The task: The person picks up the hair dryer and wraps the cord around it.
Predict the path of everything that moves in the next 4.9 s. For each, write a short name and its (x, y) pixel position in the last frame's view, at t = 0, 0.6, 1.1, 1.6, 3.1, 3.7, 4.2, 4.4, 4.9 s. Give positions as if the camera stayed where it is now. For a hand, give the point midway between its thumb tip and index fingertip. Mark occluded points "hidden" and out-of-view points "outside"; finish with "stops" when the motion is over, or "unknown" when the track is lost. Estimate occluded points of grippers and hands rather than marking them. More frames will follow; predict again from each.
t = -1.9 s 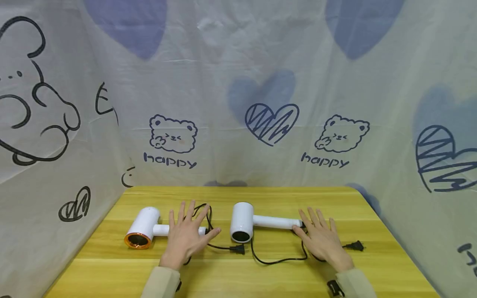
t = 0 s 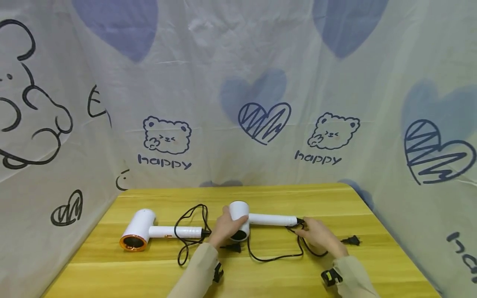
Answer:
white hair dryer with black cord: (254, 219) (255, 220) (257, 223) (250, 213) (245, 206) (240, 211) (242, 207) (241, 205) (241, 199)
left hand: (237, 208) (238, 215) (240, 220) (233, 210) (230, 203) (223, 202) (225, 199) stops
right hand: (295, 220) (291, 225) (285, 224) (290, 202) (285, 199) (275, 215) (277, 211) (279, 205) (274, 184)

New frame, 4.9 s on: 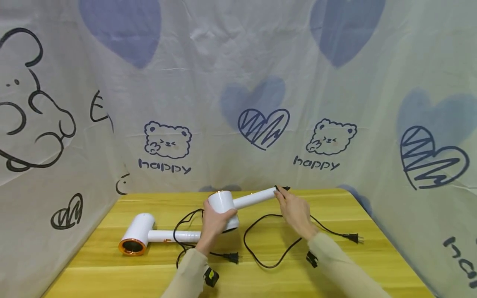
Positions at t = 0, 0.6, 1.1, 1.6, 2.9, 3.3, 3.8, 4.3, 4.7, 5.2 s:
white hair dryer with black cord: (240, 203) (240, 204) (239, 206) (240, 209) (234, 204) (228, 200) (232, 199) (239, 212) (239, 209) (235, 201)
left hand: (223, 201) (223, 203) (224, 206) (225, 207) (218, 195) (212, 195) (219, 197) (226, 204) (224, 200) (219, 194)
right hand: (273, 189) (283, 186) (273, 194) (275, 203) (271, 198) (270, 200) (280, 204) (284, 198) (281, 194) (275, 191)

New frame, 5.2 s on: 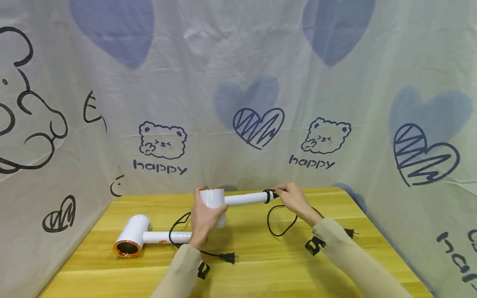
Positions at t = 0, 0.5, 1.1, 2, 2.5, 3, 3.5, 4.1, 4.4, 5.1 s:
white hair dryer with black cord: (231, 200) (226, 201) (228, 202) (236, 206) (239, 212) (240, 212) (237, 208) (231, 206) (230, 205) (227, 201)
left hand: (215, 194) (211, 197) (213, 201) (224, 203) (226, 204) (224, 204) (222, 199) (215, 199) stops
right hand: (271, 190) (266, 190) (270, 204) (280, 203) (282, 198) (278, 193) (274, 194) (270, 195) (269, 196) (275, 206)

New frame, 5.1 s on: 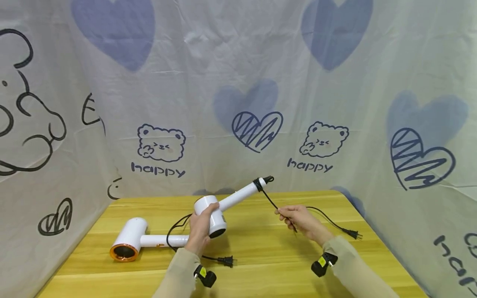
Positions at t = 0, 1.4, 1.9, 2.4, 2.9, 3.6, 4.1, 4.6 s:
white hair dryer with black cord: (226, 204) (237, 213) (232, 217) (228, 212) (218, 204) (220, 205) (226, 207) (232, 216)
left hand: (212, 203) (226, 209) (219, 209) (213, 203) (203, 198) (206, 201) (214, 203) (220, 206)
right hand: (273, 208) (281, 206) (269, 194) (262, 193) (257, 197) (263, 207) (267, 208) (268, 199)

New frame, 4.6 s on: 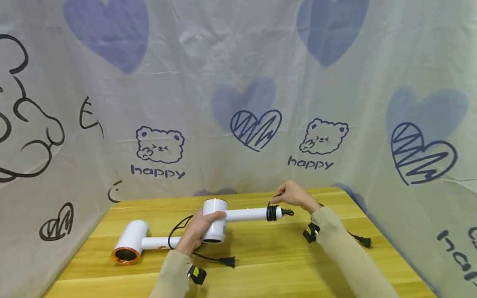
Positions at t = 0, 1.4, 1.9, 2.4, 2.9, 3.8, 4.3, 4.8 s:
white hair dryer with black cord: (233, 216) (230, 204) (226, 201) (222, 199) (225, 201) (236, 213) (234, 216) (228, 209)
left hand: (220, 206) (212, 198) (208, 198) (207, 198) (212, 200) (226, 209) (221, 207) (213, 199)
right hand: (269, 198) (261, 192) (259, 192) (263, 201) (270, 207) (280, 193) (267, 181) (265, 188)

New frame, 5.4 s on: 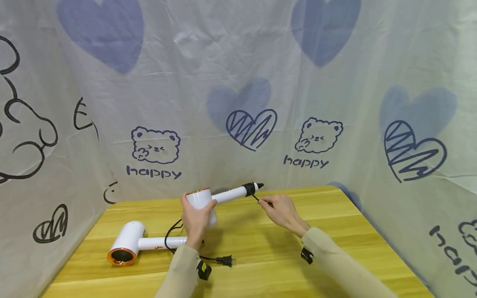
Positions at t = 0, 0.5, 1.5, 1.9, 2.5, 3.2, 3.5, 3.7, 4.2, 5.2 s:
white hair dryer with black cord: (219, 198) (218, 197) (225, 200) (234, 206) (238, 219) (236, 217) (233, 210) (230, 207) (223, 201) (231, 205)
left hand: (202, 194) (201, 195) (214, 199) (224, 204) (227, 210) (221, 207) (217, 203) (214, 201) (208, 199) (218, 202)
right hand: (257, 201) (257, 204) (279, 220) (282, 209) (280, 195) (269, 185) (267, 187) (265, 188) (258, 199) (271, 211)

